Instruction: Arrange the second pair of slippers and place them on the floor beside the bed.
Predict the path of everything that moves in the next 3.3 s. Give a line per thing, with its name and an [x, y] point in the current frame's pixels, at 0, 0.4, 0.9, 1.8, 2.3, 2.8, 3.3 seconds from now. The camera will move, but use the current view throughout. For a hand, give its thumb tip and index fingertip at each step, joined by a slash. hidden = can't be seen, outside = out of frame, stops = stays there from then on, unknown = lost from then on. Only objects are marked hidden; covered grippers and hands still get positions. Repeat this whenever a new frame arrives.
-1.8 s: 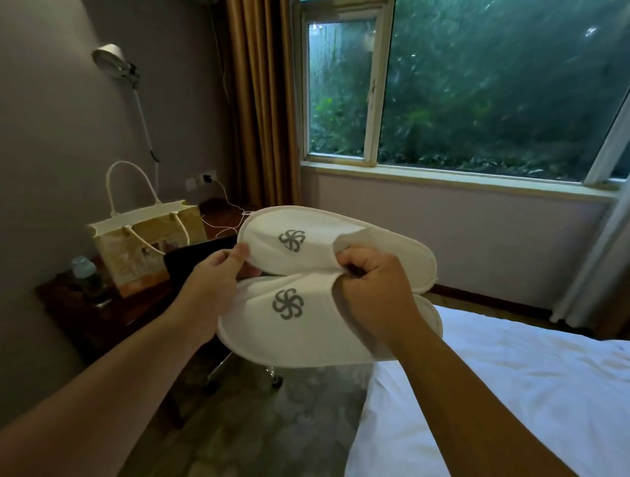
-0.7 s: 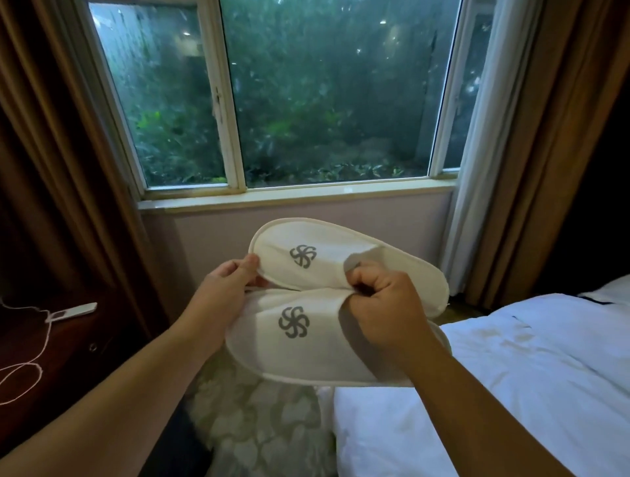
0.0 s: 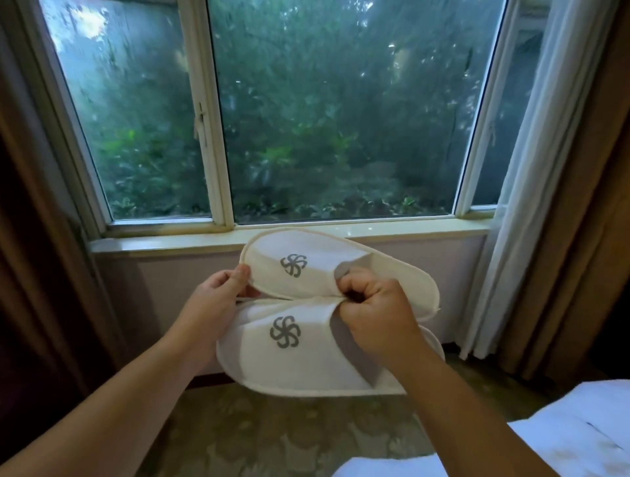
white slipper with flower logo: [337, 269] [351, 228] [383, 224] [490, 255] [512, 280] [503, 319] [481, 365]
white slipper with flower logo: [325, 348] [337, 276] [360, 248] [460, 265] [482, 284] [477, 322] [458, 368]
left hand: [246, 262]/[256, 284] [289, 222]/[294, 238] [343, 214]/[345, 226] [455, 238]/[452, 248] [489, 265]/[483, 274] [484, 300]/[479, 304] [460, 343]/[452, 352]
right hand: [338, 306]/[328, 298] [345, 253]/[340, 243] [372, 238]/[369, 227] [475, 259]/[479, 253] [501, 284]/[499, 274] [495, 325]/[496, 322] [475, 365]/[474, 355]

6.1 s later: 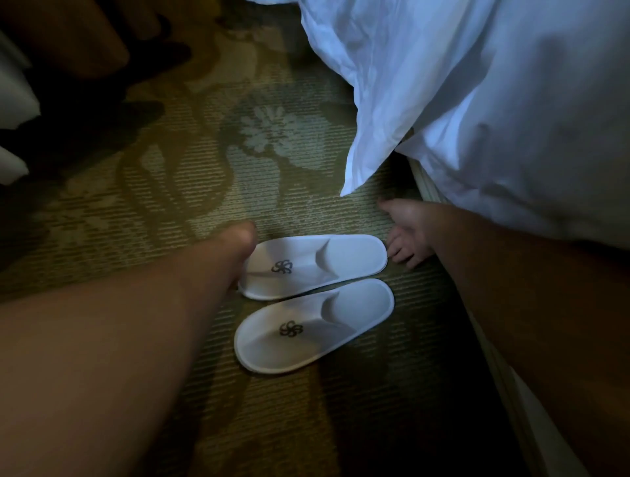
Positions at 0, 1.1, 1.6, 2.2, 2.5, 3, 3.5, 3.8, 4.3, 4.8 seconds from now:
white slipper with flower logo: [313, 264] [324, 254] [321, 253] [321, 256] [323, 255] [323, 252] stops
white slipper with flower logo: [314, 325] [314, 325] [314, 325] [321, 322] [327, 319] [337, 314] [337, 306] stops
left hand: [249, 221]/[253, 248] [270, 208]/[272, 233] [282, 259]/[249, 287] [261, 251]/[247, 307] [263, 245]/[264, 283] [276, 247]/[264, 293] [277, 248]/[260, 289] [275, 247]/[262, 287] [273, 245]/[269, 294] [266, 249]/[264, 297]
right hand: [376, 201]/[393, 247] [377, 191]/[402, 233] [377, 215]/[397, 265] [373, 234]/[401, 280] [379, 250]/[409, 290] [388, 236]/[407, 263] [390, 224]/[405, 250] [388, 217]/[406, 247] [385, 217]/[409, 254] [383, 221]/[409, 257]

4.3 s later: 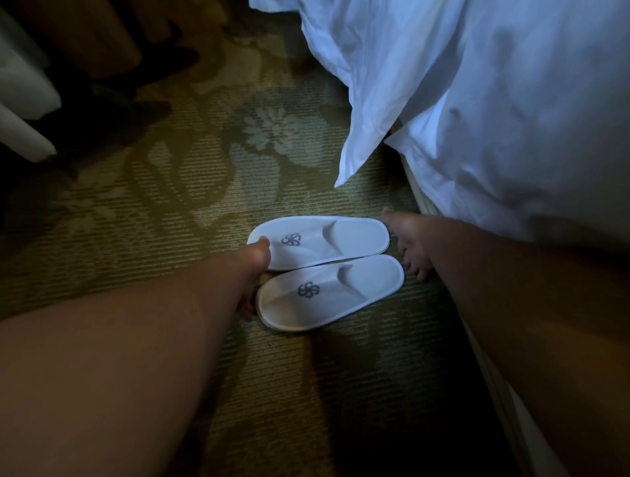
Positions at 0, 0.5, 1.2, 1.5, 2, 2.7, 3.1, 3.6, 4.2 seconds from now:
left hand: [271, 234]/[267, 281] [264, 238]/[261, 283] [270, 235]/[264, 282] [267, 234]/[261, 280] [267, 234]/[266, 275] [255, 196]/[240, 227] [262, 195]/[247, 225] [266, 196]/[257, 226] [264, 196]/[260, 223]
right hand: [378, 210]/[402, 248] [376, 214]/[401, 250] [375, 214]/[400, 250] [377, 217]/[398, 248] [375, 215]/[400, 253] [370, 185]/[397, 225] [367, 183]/[392, 222] [366, 184]/[392, 221] [365, 183]/[392, 217]

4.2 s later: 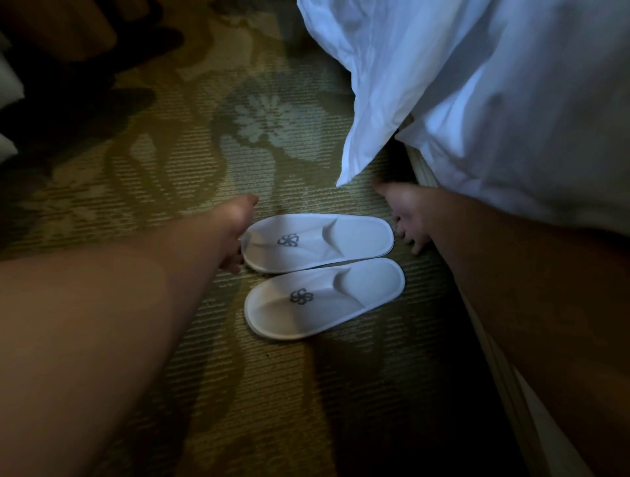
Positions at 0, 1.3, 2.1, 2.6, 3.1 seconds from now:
left hand: [259, 195]/[255, 223] [260, 246]/[235, 282] [264, 244]/[236, 279] [227, 230]/[217, 253] [196, 178]/[210, 199]
right hand: [369, 180]/[397, 215] [375, 215]/[404, 250] [375, 216]/[404, 249] [344, 215]/[378, 246] [275, 187]/[277, 186]

